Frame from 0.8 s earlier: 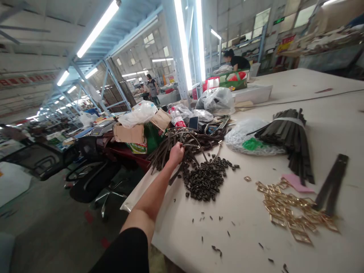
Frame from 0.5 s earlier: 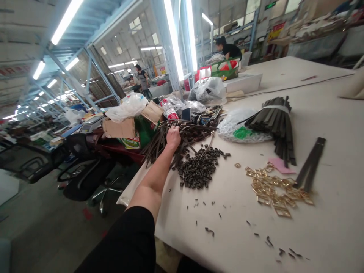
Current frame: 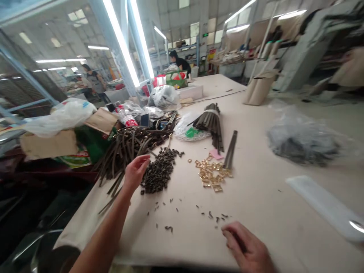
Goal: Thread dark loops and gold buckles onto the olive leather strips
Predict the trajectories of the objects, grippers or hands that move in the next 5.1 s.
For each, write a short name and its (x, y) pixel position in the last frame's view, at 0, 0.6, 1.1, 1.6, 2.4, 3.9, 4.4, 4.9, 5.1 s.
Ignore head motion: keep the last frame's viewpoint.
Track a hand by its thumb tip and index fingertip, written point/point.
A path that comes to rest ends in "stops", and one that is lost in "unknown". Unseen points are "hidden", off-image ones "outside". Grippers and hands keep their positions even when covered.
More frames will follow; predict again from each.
olive leather strip: (229, 149) (231, 147) (247, 167) (223, 207) outside (273, 254) (275, 258) (275, 257) (278, 260)
olive leather strip: (233, 151) (233, 148) (246, 162) (250, 174) stops
pile of small dark loops: (159, 170) (159, 170) (159, 170) (159, 170) (159, 170) (165, 167) (170, 175) (172, 175) (172, 178)
left hand: (150, 160)/(150, 156) (187, 187)/(191, 186) (189, 186)/(192, 185) (192, 193)/(198, 185) (209, 213)/(212, 225) (170, 171)/(166, 161) (176, 199)/(176, 182) (182, 186)/(181, 174) (192, 172)/(195, 166)
right hand: (227, 232)/(224, 235) (230, 156)/(235, 154) (253, 176)/(254, 177) (250, 223)/(240, 207) outside (251, 234)/(245, 228) stops

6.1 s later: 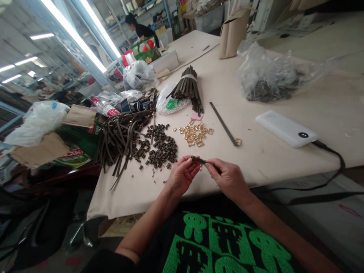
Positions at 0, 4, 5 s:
olive leather strip: (229, 176) (295, 209) hidden
left hand: (192, 159)/(191, 157) (258, 163)/(253, 166) (330, 120)/(341, 104)
right hand: (207, 164)/(204, 165) (274, 188)/(270, 197) unknown

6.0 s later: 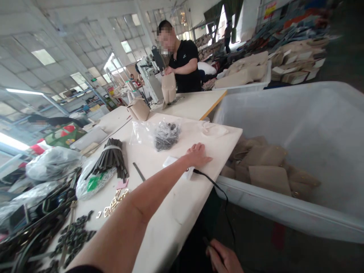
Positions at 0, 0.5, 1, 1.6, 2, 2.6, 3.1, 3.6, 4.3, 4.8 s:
olive leather strip: (221, 259) (221, 268) (173, 271) outside outside (148, 254) (150, 255) (150, 251) outside outside
small dark loop: hidden hidden hidden outside outside (136, 245) (135, 249) (138, 231) (113, 271) hidden
gold buckle: hidden hidden hidden hidden hidden hidden (127, 211) (118, 230) outside outside
left hand: (212, 158)/(205, 146) (147, 188)/(145, 183) outside/(87, 271) outside outside (126, 221)/(127, 220) (127, 218)/(130, 217) (116, 227)/(117, 231) outside outside
right hand: (207, 244)/(208, 257) (199, 251)/(200, 264) (153, 266)/(158, 272) outside outside (132, 249)/(135, 258) (131, 253)/(133, 263) (133, 238)/(135, 245) outside outside

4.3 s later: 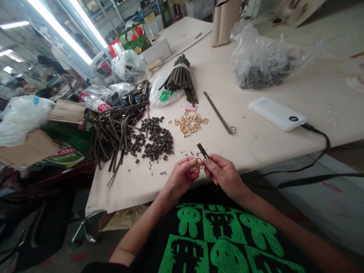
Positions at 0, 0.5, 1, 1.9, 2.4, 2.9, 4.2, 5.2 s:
olive leather strip: (224, 173) (219, 173) (218, 176) (230, 179) (230, 180) (229, 184) (228, 191) (223, 189)
gold buckle: (198, 162) (192, 162) (195, 165) (189, 156) (193, 159) (208, 168) (205, 179) (203, 179)
left hand: (197, 160)/(194, 163) (190, 159)/(189, 161) (194, 165)/(193, 167) (186, 157)/(185, 158) (192, 162)/(194, 161) (207, 171)/(196, 155) (205, 176)/(205, 179) (205, 172)/(200, 175)
right hand: (204, 159)/(204, 167) (199, 162)/(200, 169) (196, 162)/(198, 170) (206, 167)/(210, 177) (206, 169)/(211, 180) (209, 169)/(210, 181) (206, 177)/(203, 191) (205, 177)/(207, 187)

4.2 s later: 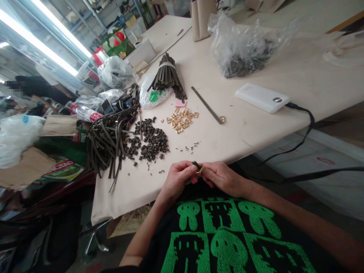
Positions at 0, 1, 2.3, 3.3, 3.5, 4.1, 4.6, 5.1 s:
olive leather strip: (222, 177) (218, 177) (219, 175) (201, 115) (184, 135) (185, 131) (187, 131) (190, 132)
gold buckle: (199, 170) (198, 171) (201, 176) (192, 157) (189, 157) (195, 153) (196, 155) (197, 156)
left hand: (198, 167)/(200, 170) (199, 163)/(196, 168) (200, 171)/(203, 169) (190, 158)/(190, 162) (191, 157)/(189, 160) (197, 155)/(195, 157) (195, 157)/(195, 158) (198, 158)/(197, 161)
right hand: (199, 168)/(199, 182) (200, 169)/(203, 178) (199, 172)/(208, 185) (193, 139)/(184, 142) (196, 154)/(186, 151) (194, 155)/(197, 160) (194, 155)/(202, 159) (195, 151)/(203, 156)

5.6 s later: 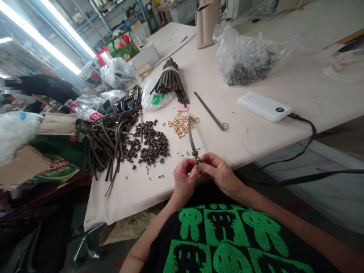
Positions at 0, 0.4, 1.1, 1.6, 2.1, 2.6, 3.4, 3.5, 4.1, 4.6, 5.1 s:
olive leather strip: (191, 136) (193, 134) (190, 136) (194, 137) (190, 142) (186, 145) (191, 145) (191, 145) (187, 147) stops
small dark loop: (195, 153) (197, 153) (199, 153) (200, 155) (199, 161) (200, 164) (201, 164) (201, 164) (196, 160) (196, 159) (194, 161)
gold buckle: (198, 163) (201, 159) (201, 158) (200, 161) (200, 168) (201, 169) (199, 171) (200, 171) (203, 166) (204, 165) (201, 168)
small dark loop: hidden hidden (159, 160) (179, 161) (191, 164) (195, 167) (198, 170) (198, 170) (198, 167) stops
left hand: (199, 165)/(197, 167) (200, 164)/(198, 167) (163, 161)/(164, 159) (178, 160)/(179, 158) (191, 162)/(189, 161) (196, 165)/(193, 165) (198, 172)/(195, 169) (199, 173)/(196, 170) (194, 165)/(196, 165) (195, 165)/(199, 165) (194, 166)/(196, 163)
right hand: (198, 164)/(202, 163) (197, 161)/(199, 159) (198, 159)/(199, 161) (198, 163)/(200, 164) (200, 169)/(201, 172) (202, 172)/(204, 177) (202, 174)/(203, 177) (202, 174)/(202, 177) (199, 171)/(199, 157) (200, 170)/(195, 158) (199, 169)/(196, 172)

